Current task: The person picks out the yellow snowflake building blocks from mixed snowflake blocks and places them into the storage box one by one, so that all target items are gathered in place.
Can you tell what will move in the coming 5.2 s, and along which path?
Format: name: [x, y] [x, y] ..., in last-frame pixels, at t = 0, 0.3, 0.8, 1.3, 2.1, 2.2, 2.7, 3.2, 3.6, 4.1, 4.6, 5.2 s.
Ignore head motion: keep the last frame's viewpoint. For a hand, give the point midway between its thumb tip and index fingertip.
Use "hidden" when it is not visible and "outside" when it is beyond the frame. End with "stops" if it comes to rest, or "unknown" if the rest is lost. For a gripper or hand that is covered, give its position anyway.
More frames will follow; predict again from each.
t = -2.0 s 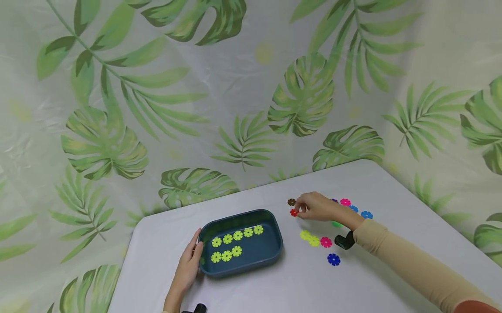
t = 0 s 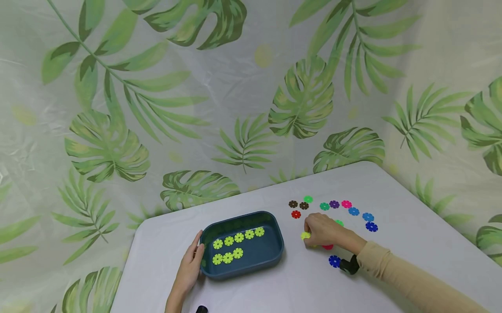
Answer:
yellow snowflake block: [306, 236] [305, 234] [302, 229] [292, 217] [259, 222] [255, 226] [246, 233] [248, 239] [249, 245] stops
right hand: [308, 237] [308, 235] [306, 229] [296, 217] [263, 223] [260, 226] [252, 234] [252, 239] [252, 244] [254, 248] [252, 242] [291, 215]

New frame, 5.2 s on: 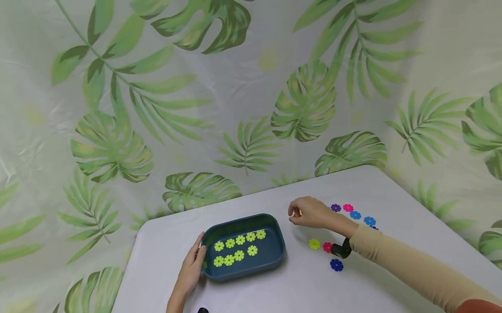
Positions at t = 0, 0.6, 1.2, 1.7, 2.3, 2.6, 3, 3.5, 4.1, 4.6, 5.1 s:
yellow snowflake block: [315, 244] [315, 244] [313, 243] [312, 237] [298, 218] [287, 218] [273, 225] [266, 236] [263, 241] [264, 244] [262, 245]
right hand: [293, 218] [320, 242] [317, 243] [315, 237] [302, 219] [291, 220] [277, 226] [269, 235] [267, 240] stops

